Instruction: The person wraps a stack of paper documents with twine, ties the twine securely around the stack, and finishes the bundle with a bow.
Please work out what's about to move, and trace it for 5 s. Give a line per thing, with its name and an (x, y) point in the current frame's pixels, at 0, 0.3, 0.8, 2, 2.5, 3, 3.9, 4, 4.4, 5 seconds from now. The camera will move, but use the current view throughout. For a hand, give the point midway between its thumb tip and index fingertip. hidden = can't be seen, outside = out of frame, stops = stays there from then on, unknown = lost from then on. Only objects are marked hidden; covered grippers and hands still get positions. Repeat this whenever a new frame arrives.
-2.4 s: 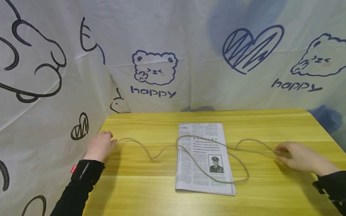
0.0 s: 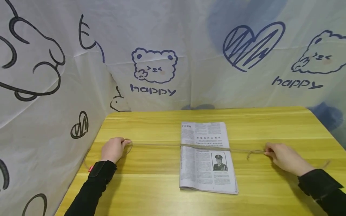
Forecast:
length of brown twine: (205, 148) (205, 144) (203, 149) (202, 151) (202, 149) (203, 148) (199, 153) stops
left hand: (129, 141) (127, 142) (152, 139) (172, 140) (165, 139) unknown
right hand: (260, 153) (262, 152) (241, 148) (239, 167) (241, 164) (243, 161) (202, 193) (202, 190) (212, 156) (219, 137)

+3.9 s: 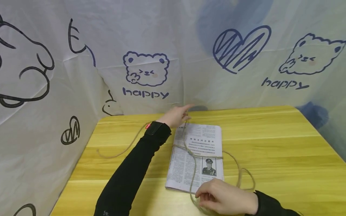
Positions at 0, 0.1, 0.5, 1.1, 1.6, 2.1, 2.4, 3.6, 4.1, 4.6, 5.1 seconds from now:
length of brown twine: (193, 154) (193, 154) (193, 154) (193, 153) (192, 158) (192, 158) (192, 158) (191, 157) (189, 158) (188, 155) (187, 151)
left hand: (188, 110) (189, 113) (169, 119) (171, 119) (173, 116) (182, 117) (184, 119) outside (174, 206) (176, 206) (155, 186)
right hand: (196, 195) (196, 191) (205, 157) (213, 138) (209, 143) (211, 143) (213, 136) (193, 125) (204, 125) (208, 129) (230, 136)

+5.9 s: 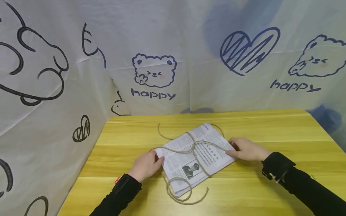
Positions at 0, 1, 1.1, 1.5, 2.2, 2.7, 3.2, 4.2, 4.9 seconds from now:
stack of folded newspapers: (195, 157) (197, 155) (197, 155) (197, 155) (197, 155) (197, 155) (196, 162) (200, 163) (199, 163)
length of brown twine: (194, 146) (197, 147) (197, 147) (199, 147) (198, 147) (196, 148) (197, 153) (200, 155) (199, 155)
left hand: (161, 156) (156, 169) (149, 165) (114, 144) (181, 150) (166, 151) (162, 154) (163, 158) (159, 158)
right hand: (223, 147) (245, 159) (250, 158) (274, 141) (219, 144) (225, 151) (231, 154) (235, 157) (245, 158)

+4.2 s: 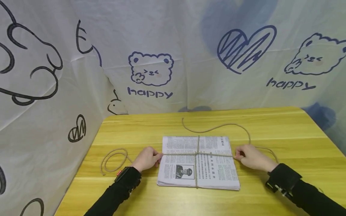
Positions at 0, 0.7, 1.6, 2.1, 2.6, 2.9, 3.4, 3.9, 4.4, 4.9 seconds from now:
stack of folded newspapers: (198, 161) (197, 162) (196, 162) (196, 162) (198, 163) (198, 164) (200, 165) (200, 164) (202, 164) (203, 149)
length of brown twine: (197, 154) (197, 154) (196, 152) (196, 153) (198, 154) (200, 154) (201, 156) (200, 157) (202, 158) (205, 146)
left hand: (160, 157) (157, 157) (154, 154) (151, 146) (164, 156) (164, 157) (170, 161) (165, 155) (166, 153) (167, 147)
right hand: (232, 155) (242, 156) (259, 157) (238, 148) (227, 151) (225, 151) (224, 152) (223, 149) (227, 149) (232, 137)

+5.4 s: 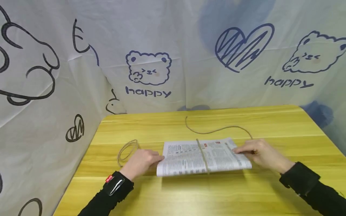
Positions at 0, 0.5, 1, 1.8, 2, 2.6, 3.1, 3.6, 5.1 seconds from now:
length of brown twine: (203, 156) (202, 162) (201, 161) (201, 161) (201, 162) (201, 162) (201, 161) (201, 162) (197, 143)
left hand: (161, 156) (149, 160) (108, 140) (103, 106) (110, 112) (105, 102) (114, 109) (130, 97) (158, 87)
right hand: (234, 151) (249, 153) (279, 126) (281, 114) (277, 114) (275, 105) (271, 116) (272, 109) unknown

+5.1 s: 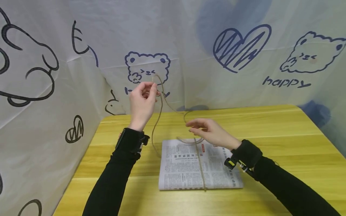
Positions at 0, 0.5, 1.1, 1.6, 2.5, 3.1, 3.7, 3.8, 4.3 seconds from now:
length of brown twine: (196, 143) (197, 148) (196, 146) (199, 153) stops
left hand: (157, 87) (172, 96) (186, 109) (179, 130) (185, 134) (138, 121) (138, 146) (145, 147) (142, 149)

